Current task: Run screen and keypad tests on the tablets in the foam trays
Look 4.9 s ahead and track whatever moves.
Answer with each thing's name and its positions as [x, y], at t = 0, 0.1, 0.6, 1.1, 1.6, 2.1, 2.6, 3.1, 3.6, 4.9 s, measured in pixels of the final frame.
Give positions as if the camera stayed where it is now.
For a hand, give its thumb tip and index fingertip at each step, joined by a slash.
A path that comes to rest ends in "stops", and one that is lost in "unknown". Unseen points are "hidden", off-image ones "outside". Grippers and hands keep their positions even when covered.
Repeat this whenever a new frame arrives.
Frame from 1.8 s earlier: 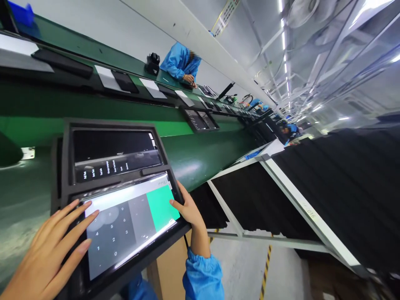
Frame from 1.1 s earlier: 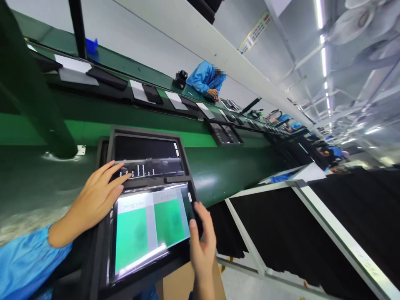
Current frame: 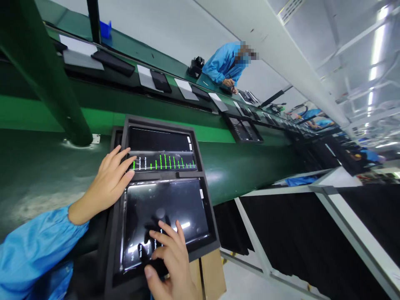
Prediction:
black foam tray with two tablets: [165, 185] [165, 185] [165, 185] [165, 185] [165, 185] [176, 181] [206, 154] [210, 137] [214, 124] [206, 126]
black foam tray with two tablets: [116, 137] [116, 137] [116, 137] [116, 137] [116, 137] [116, 137] [158, 180] [158, 170] [158, 174] [157, 192]
left hand: [130, 171]/[136, 159] [131, 171]/[137, 161] [127, 171]/[132, 152] [108, 183]/[112, 161] unknown
right hand: [148, 266]/[150, 257] [147, 267]/[149, 257] [132, 290]/[130, 257] [191, 231]/[188, 218] [213, 234]/[203, 226] [220, 211]/[208, 207] [237, 185]/[228, 186] unknown

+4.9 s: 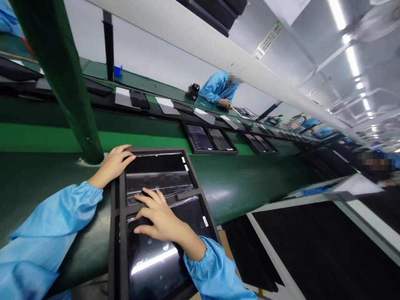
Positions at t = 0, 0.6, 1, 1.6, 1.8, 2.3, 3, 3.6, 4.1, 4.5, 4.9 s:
black foam tray with two tablets: [162, 207] [162, 204] [154, 196] stops
tablet with forest road wallpaper: [168, 254] [168, 254] [168, 254] [168, 254] [168, 254] [168, 254] [155, 242] [169, 262] [156, 243] [153, 240] [156, 239]
left hand: [133, 155]/[134, 158] [128, 157]/[129, 156] [129, 144]/[130, 145] [131, 167]/[137, 164] [140, 210]/[150, 209] [135, 201]/[143, 197] [124, 189]/[133, 183] [123, 189]/[133, 180] [122, 189]/[132, 182] stops
right hand: [133, 234]/[136, 221] [200, 196]/[201, 187] [191, 196]/[194, 182] [186, 163]/[188, 156] [194, 204]/[191, 198] [161, 214]/[161, 202] [162, 201]/[162, 203] [188, 262]/[181, 238] [166, 209]/[165, 207] [165, 199]/[160, 194] [199, 230]/[192, 219]

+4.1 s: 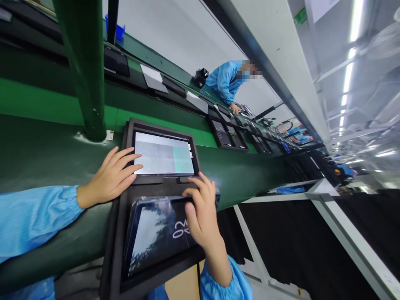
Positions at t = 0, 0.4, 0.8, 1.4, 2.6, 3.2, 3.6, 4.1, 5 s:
left hand: [132, 175]/[142, 168] [130, 176]/[141, 168] [130, 177]/[140, 170] [130, 172]/[139, 166] [124, 273]/[151, 246] [146, 250]/[155, 227] [154, 278]/[170, 257] [127, 266]/[148, 262] [137, 146]/[142, 139]
right hand: [186, 201]/[181, 198] [180, 190]/[173, 184] [211, 221]/[204, 211] [192, 195]/[189, 182] [189, 157]/[189, 151] [188, 158]/[190, 151] [188, 158]/[190, 151] [188, 159]/[190, 152] [190, 164]/[191, 154]

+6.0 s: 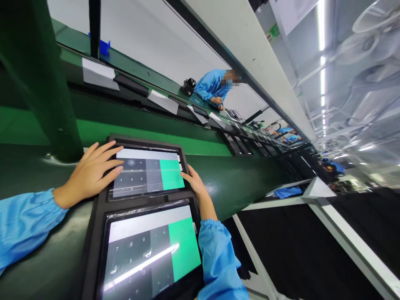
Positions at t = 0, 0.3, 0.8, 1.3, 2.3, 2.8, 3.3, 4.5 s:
left hand: [119, 167]/[124, 160] [118, 166]/[120, 148] [117, 165]/[121, 152] [101, 262]/[127, 241] [105, 259]/[129, 244] [85, 258]/[111, 245] [86, 255]/[110, 242] [106, 190]/[119, 179]
right hand: [180, 174]/[180, 163] [178, 173]/[180, 163] [177, 169]/[178, 163] [193, 244]/[198, 216] [195, 240]/[196, 218] [191, 239]/[194, 216] [193, 236]/[194, 215] outside

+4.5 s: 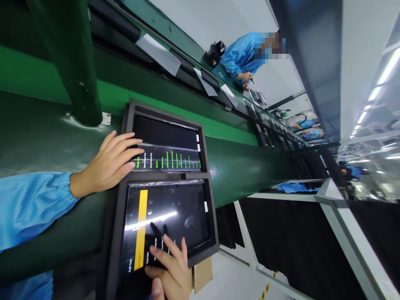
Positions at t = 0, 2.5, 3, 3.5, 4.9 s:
black foam tray with two tablets: [168, 178] [225, 173] [237, 150] [249, 126] [249, 126]
tablet with forest road wallpaper: [168, 227] [219, 185] [231, 157] [245, 125] [245, 125]
right hand: [154, 275]/[144, 269] [247, 217]/[234, 216] unknown

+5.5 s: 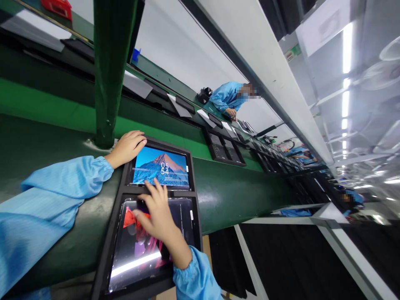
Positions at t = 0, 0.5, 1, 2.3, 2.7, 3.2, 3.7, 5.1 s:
tablet with pink wallpaper: [152, 242] [152, 242] [152, 242] [152, 242] [152, 242] [152, 242] [152, 242] [157, 255]
left hand: [145, 141]/[147, 141] [151, 293]/[158, 280] [128, 220]/[134, 212] [124, 212]/[131, 203] [124, 212]/[131, 204] [124, 212]/[130, 204] [125, 212]/[132, 203] [130, 181]/[141, 171]
right hand: [135, 210]/[138, 196] [173, 166]/[171, 161] [194, 197]/[191, 191] [183, 248]/[179, 236] [175, 249]/[176, 230] [195, 258]/[191, 246] [200, 257]/[199, 243] [192, 237]/[186, 227]

